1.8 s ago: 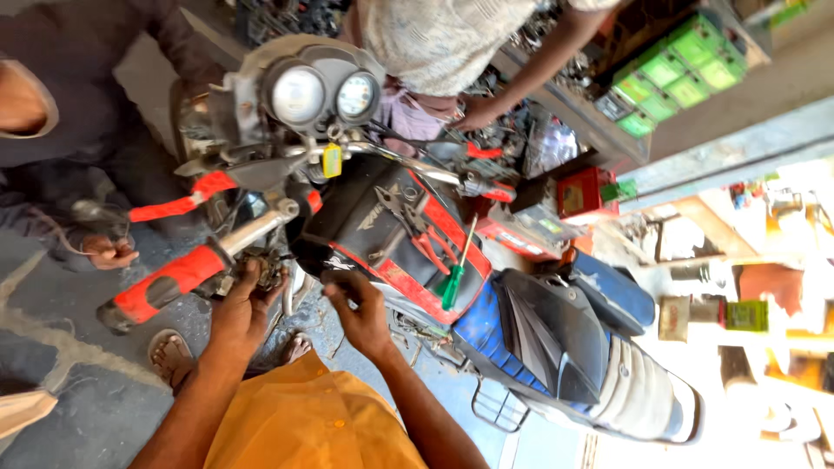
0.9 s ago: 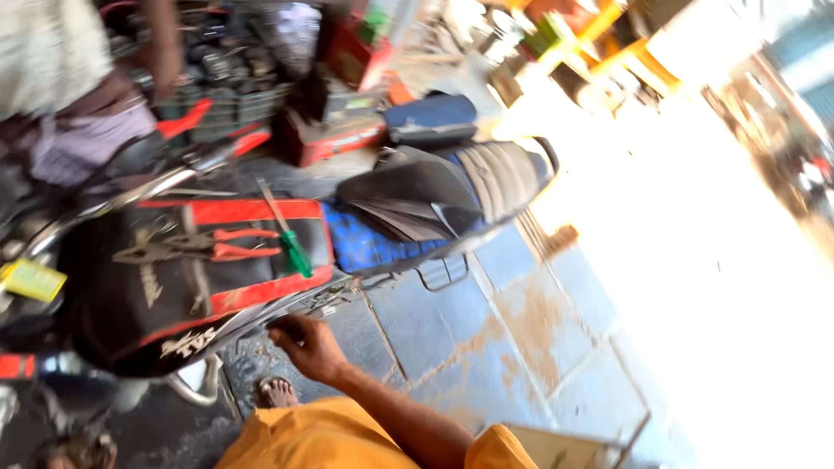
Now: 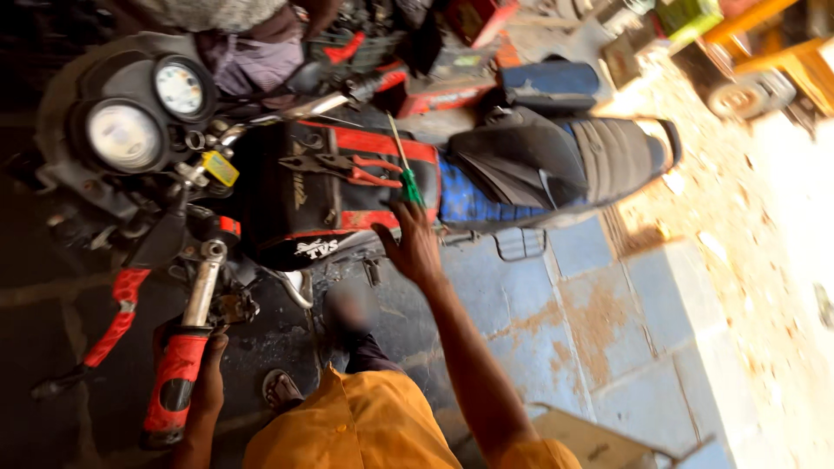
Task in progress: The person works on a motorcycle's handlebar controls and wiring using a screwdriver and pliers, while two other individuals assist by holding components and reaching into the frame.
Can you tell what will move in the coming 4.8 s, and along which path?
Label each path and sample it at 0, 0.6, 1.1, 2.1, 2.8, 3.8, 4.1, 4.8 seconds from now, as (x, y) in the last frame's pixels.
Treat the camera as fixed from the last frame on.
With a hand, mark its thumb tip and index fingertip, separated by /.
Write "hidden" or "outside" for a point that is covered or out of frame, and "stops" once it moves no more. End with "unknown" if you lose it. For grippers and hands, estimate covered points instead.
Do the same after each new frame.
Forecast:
red-handled cutting pliers: (354, 167) (348, 174) (327, 143) (306, 160) stops
black handlebar switch assembly: (224, 313) (226, 321) (219, 309) (224, 312) (249, 308) (265, 305) stops
left hand: (221, 337)/(190, 325) (233, 344)/(205, 326) (224, 331)/(183, 312) (240, 322)/(219, 323) (274, 333)/(228, 309) (260, 290)/(261, 271) (256, 288)/(259, 270) (247, 297)/(258, 273)
right hand: (377, 229)/(388, 202) (364, 191)/(362, 172) (337, 137)/(333, 131) (393, 189)/(388, 183) (299, 291)/(283, 277) (295, 315)/(276, 276) (288, 321)/(266, 281) (284, 314)/(276, 282)

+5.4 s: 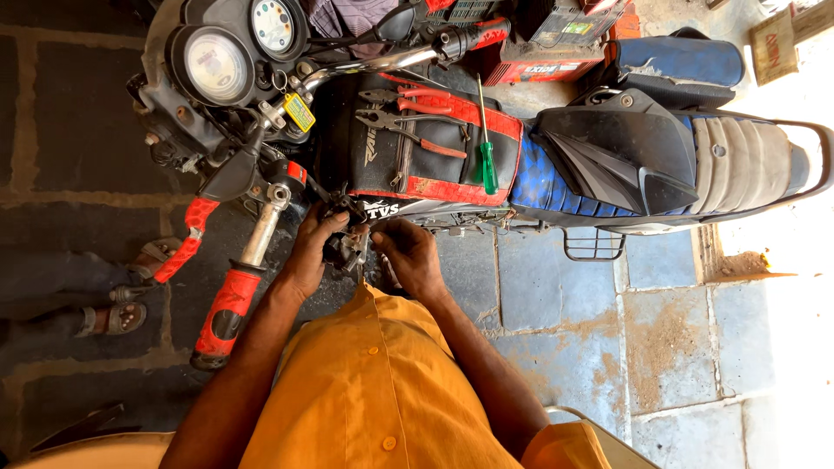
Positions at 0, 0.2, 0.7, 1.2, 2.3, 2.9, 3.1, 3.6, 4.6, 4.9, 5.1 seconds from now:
black handlebar switch assembly: (348, 234) (348, 238) (346, 234) (349, 234) (350, 230) (348, 232) (349, 227) (362, 202) stops
left hand: (342, 216)/(347, 202) (344, 215)/(348, 199) (347, 216)/(348, 199) (352, 216)/(351, 195) (346, 221)/(344, 202) (345, 227)/(342, 210) (345, 214)/(349, 201) (359, 186)/(358, 158) (363, 193)/(344, 153) (367, 197)/(345, 152) (366, 201)/(348, 156)
right hand: (373, 237)/(371, 230) (370, 237)/(367, 227) (365, 232)/(363, 222) (371, 231)/(362, 216) (360, 229)/(360, 220) (362, 229)/(369, 226) (362, 225)/(365, 207) (379, 185)/(374, 175) (380, 192)/(374, 181) (382, 191)/(389, 162) (380, 188)/(382, 171)

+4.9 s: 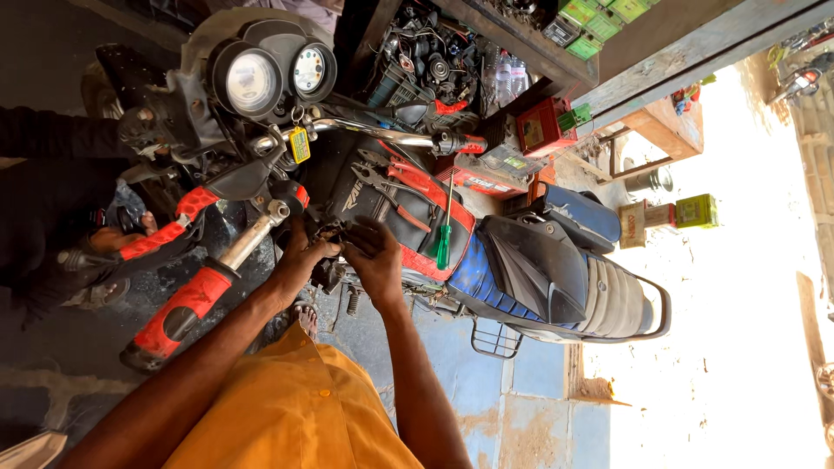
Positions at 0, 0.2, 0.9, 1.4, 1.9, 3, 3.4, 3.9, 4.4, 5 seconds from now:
green-handled screwdriver: (446, 225) (446, 225) (446, 225) (446, 223) (454, 240) (267, 292) (249, 299) (210, 301) hidden hidden
black handlebar switch assembly: (330, 251) (328, 253) (324, 256) (319, 259) (319, 262) (269, 280) (200, 282) (176, 281) (172, 284) (161, 284)
left hand: (334, 249)/(317, 206) (333, 252)/(318, 209) (327, 249)/(322, 219) (328, 243)/(328, 228) (327, 241)/(326, 232) (245, 275)/(262, 263) (147, 288)/(203, 270) (212, 318)/(205, 274) (227, 304)/(212, 277) (220, 302)/(207, 283)
right hand: (347, 246)/(357, 222) (344, 244)/(347, 229) (391, 242)/(400, 230) (430, 249)/(455, 238) (448, 266)/(458, 251) (286, 276)/(280, 257) (264, 281)/(269, 263) (239, 296)/(219, 256) (208, 317)/(198, 268) (187, 318)/(184, 267)

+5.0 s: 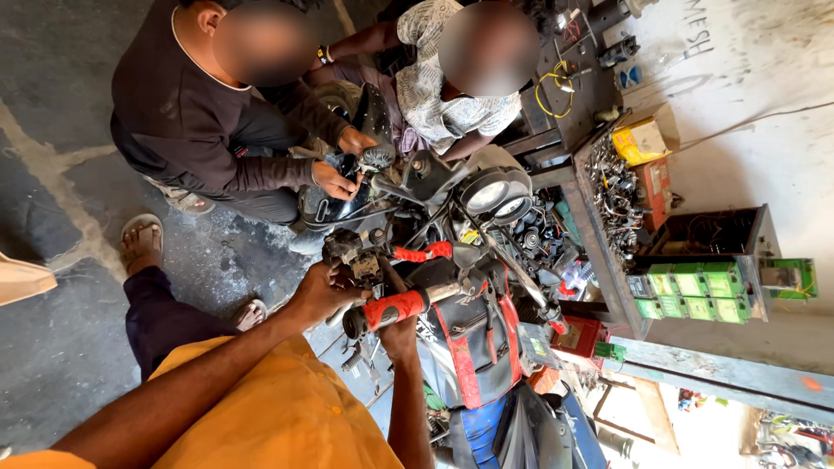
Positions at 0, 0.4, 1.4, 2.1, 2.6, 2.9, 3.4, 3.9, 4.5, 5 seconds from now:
black handlebar switch assembly: (351, 255) (349, 256) (349, 256) (354, 241) (356, 236) (356, 238) (353, 242) (352, 239) (350, 244) (351, 246)
left hand: (366, 297)/(363, 274) (365, 297)/(362, 272) (364, 296)/(361, 270) (360, 273)/(360, 249) (360, 265)/(359, 235) (359, 267)/(359, 237) (356, 268)/(356, 238) (353, 270)/(353, 242) stops
right hand: (363, 297)/(382, 260) (363, 295)/(382, 258) (363, 296)/(381, 261) (360, 269)/(377, 248) (352, 261)/(374, 245) (351, 262)/(378, 240) (347, 264)/(375, 233) (347, 269)/(371, 247) stops

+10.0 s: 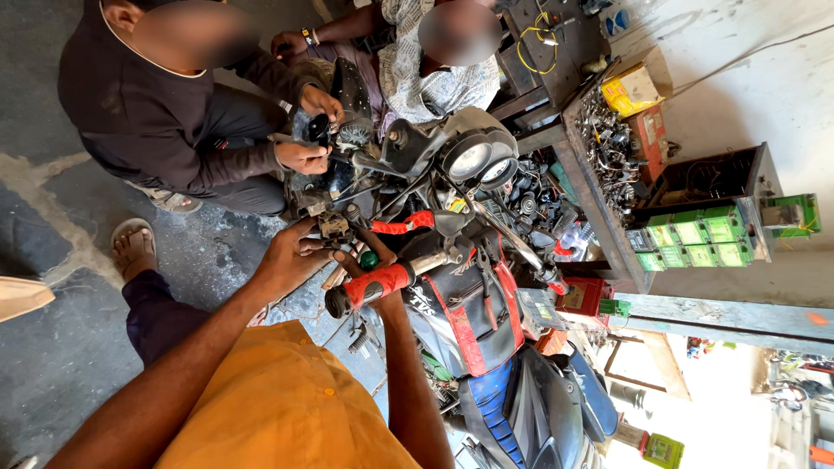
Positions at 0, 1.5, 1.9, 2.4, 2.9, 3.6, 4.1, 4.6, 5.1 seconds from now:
green-handled screwdriver: (367, 259) (368, 259) (368, 260) (368, 258) (365, 247) (367, 245) (368, 251) (375, 255) (495, 360)
black handlebar switch assembly: (331, 224) (331, 225) (330, 227) (326, 222) (322, 210) (330, 217) (330, 215) (333, 222) (322, 203)
left hand: (338, 256)/(337, 228) (332, 257)/(330, 232) (330, 256)/(329, 231) (320, 243)/(336, 228) (330, 236)/(338, 224) (336, 240)/(342, 230) (335, 238)/(340, 228) (334, 236)/(341, 232) (354, 232)/(349, 225)
right hand: (335, 256)/(354, 228) (334, 256)/(349, 228) (335, 258)/(350, 229) (338, 252)/(354, 228) (338, 245)/(355, 227) (349, 233)/(359, 226) (348, 237)/(353, 230) (358, 259)/(371, 239) (490, 345)/(500, 344)

